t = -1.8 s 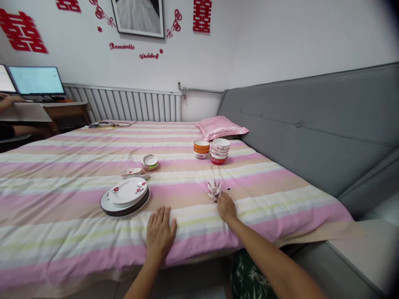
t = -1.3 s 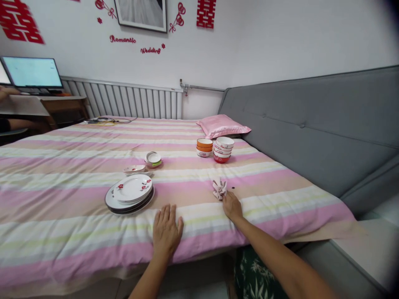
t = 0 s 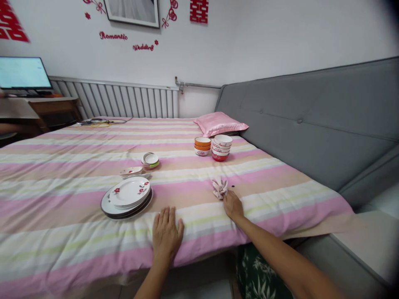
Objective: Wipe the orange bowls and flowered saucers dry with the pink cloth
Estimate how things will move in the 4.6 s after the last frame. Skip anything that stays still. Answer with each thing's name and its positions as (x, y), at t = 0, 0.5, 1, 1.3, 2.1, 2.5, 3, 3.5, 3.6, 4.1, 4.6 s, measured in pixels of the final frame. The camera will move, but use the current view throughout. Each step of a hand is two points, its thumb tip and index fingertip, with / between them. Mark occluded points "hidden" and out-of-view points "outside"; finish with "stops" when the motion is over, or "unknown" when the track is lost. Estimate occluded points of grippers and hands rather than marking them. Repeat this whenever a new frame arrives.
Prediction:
pink cloth: (219, 188) (219, 188) (219, 188) (219, 188) (219, 188) (219, 188) (219, 188) (219, 188) (219, 188) (220, 184) (203, 167)
right hand: (225, 194)/(221, 193) (225, 192)/(223, 192) (225, 191)/(223, 190) (225, 191)/(222, 191) (224, 191)/(222, 191) (224, 191)/(222, 190) (224, 191)/(222, 189) (225, 190)/(222, 188) (225, 190)/(222, 188) (226, 180)/(222, 188) (213, 152)/(206, 160)

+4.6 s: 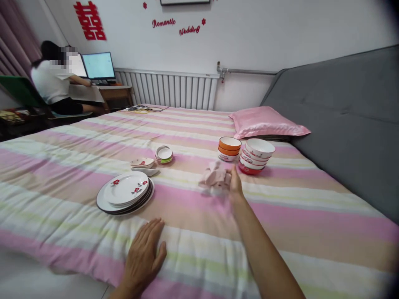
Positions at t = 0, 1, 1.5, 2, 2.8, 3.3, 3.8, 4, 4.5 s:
pink cloth: (216, 179) (216, 184) (216, 184) (224, 181) (240, 175) (236, 181) (225, 177) (226, 174) (230, 178)
small white saucer with red flowers: (127, 187) (127, 187) (164, 172) (201, 156) (203, 172) (207, 175) (211, 178) (212, 178) (215, 186)
left hand: (161, 243)/(163, 223) (139, 196)/(139, 184) unknown
right hand: (235, 164)/(222, 171) (231, 175)/(225, 180) (231, 175)/(225, 180) unknown

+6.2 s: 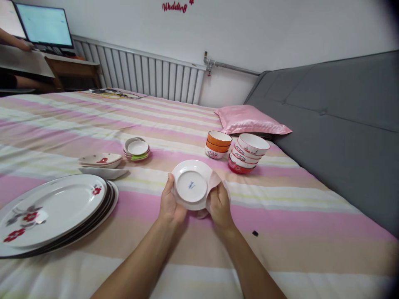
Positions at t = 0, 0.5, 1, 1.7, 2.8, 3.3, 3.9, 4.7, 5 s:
pink cloth: (214, 183) (227, 184) (213, 191) (217, 184) (207, 202) (214, 210) (222, 221) (209, 208) (207, 208)
small white saucer with red flowers: (192, 185) (210, 195) (204, 209) (201, 198) (190, 180) (209, 206) (202, 200) (189, 182) (187, 180)
left hand: (173, 173)/(184, 172) (207, 185)/(207, 185) (211, 199)/(208, 195) (202, 187)/(199, 183) (183, 172)/(181, 168) (205, 188)/(207, 190) (205, 191)/(202, 186) (186, 176)/(182, 171) (183, 174)/(180, 169)
right hand: (211, 182)/(205, 179) (228, 174)/(219, 176) (209, 189)/(206, 189) (214, 180)/(209, 181) (209, 180)/(201, 175) (218, 179)/(210, 180) (212, 181)/(207, 182) (206, 181)/(194, 180) (202, 184)/(193, 179)

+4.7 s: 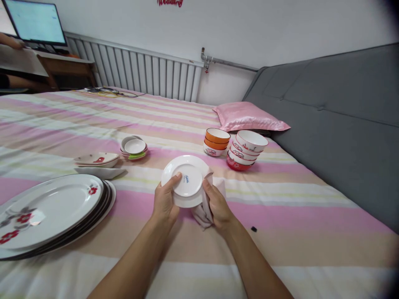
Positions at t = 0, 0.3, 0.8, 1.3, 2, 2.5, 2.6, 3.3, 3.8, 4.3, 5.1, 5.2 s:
pink cloth: (207, 206) (205, 205) (221, 217) (219, 203) (217, 218) (211, 220) (210, 220) (206, 207) (227, 179) (202, 188) (209, 186) (209, 185)
small white saucer with red flowers: (186, 180) (184, 178) (205, 195) (200, 198) (198, 197) (195, 189) (194, 188) (178, 177) (182, 179) (180, 176) (197, 181) (197, 181)
left hand: (183, 174)/(179, 169) (180, 172)/(177, 167) (191, 175)/(199, 177) (204, 189)/(200, 184) (202, 187)/(199, 182) (196, 181)/(192, 176) (193, 179)/(191, 175) (169, 170)/(169, 165) (162, 172)/(169, 166) (165, 171)/(178, 168) (183, 174)/(195, 169) (183, 174)/(195, 168)
right hand: (203, 179)/(192, 178) (199, 181)/(190, 177) (218, 172)/(212, 172) (223, 169)/(208, 171) (212, 176)/(209, 182) (214, 174)/(209, 180) (213, 175)/(207, 178) (201, 179)/(194, 176) (243, 176)/(236, 166) (177, 204)/(172, 183) (183, 199)/(190, 171) (184, 199)/(192, 170)

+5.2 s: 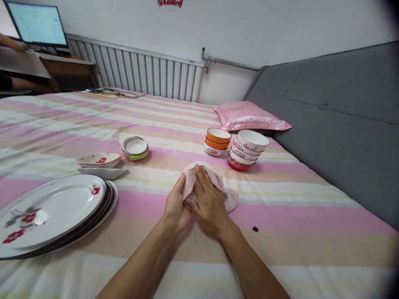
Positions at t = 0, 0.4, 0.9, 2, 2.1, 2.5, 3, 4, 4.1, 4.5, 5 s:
pink cloth: (211, 185) (211, 186) (209, 185) (202, 184) (202, 184) (204, 182) (209, 174) (206, 178) (207, 177) (211, 175) (204, 179)
small white saucer with red flowers: (199, 181) (199, 181) (190, 179) (179, 175) (179, 175) (177, 173) (190, 178) (197, 193) (197, 192) (193, 185) (178, 176)
left hand: (185, 174)/(197, 168) (183, 173)/(199, 169) (173, 171)/(191, 166) (160, 169)/(174, 161) (158, 169)/(172, 161) (156, 169)/(169, 159) (175, 168)/(185, 165) (181, 171)/(198, 174) (181, 170)/(197, 173) (179, 169)/(189, 167) (158, 168)/(172, 161)
right hand: (186, 199)/(194, 170) (187, 197)/(202, 166) (186, 197)/(199, 167) (192, 195)/(183, 182) (192, 195)/(184, 180) (196, 191)/(192, 171) (205, 185)/(201, 168) (197, 191)/(191, 175) (202, 187)/(197, 170) (207, 183)/(200, 170) (197, 189)/(190, 177)

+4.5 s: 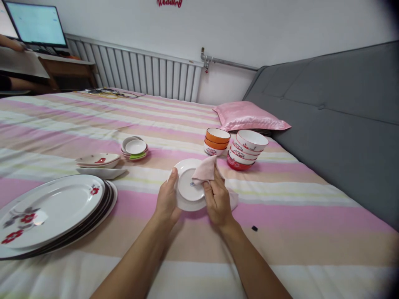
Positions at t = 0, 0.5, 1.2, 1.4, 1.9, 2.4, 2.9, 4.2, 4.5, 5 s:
pink cloth: (210, 175) (203, 179) (200, 190) (200, 189) (207, 190) (212, 188) (212, 185) (223, 197) (220, 191) (237, 179)
small white saucer with red flowers: (191, 184) (177, 176) (176, 170) (183, 172) (194, 176) (198, 180) (197, 182) (205, 180) (193, 181) (190, 181)
left hand: (178, 169)/(188, 167) (157, 168)/(171, 161) (151, 170)/(170, 163) (163, 170)/(182, 165) (176, 169)/(198, 170) (195, 176)/(204, 174) (205, 183)/(202, 182) (199, 176)/(205, 174) (185, 177)/(187, 175) (182, 176)/(184, 175)
right hand: (206, 183)/(199, 170) (196, 189)/(189, 177) (177, 206)/(171, 198) (178, 205)/(174, 199) (186, 197)/(178, 186) (195, 190)/(189, 175) (209, 183)/(202, 172) (224, 171)/(221, 164) (228, 168)/(222, 166) (259, 164)/(255, 155)

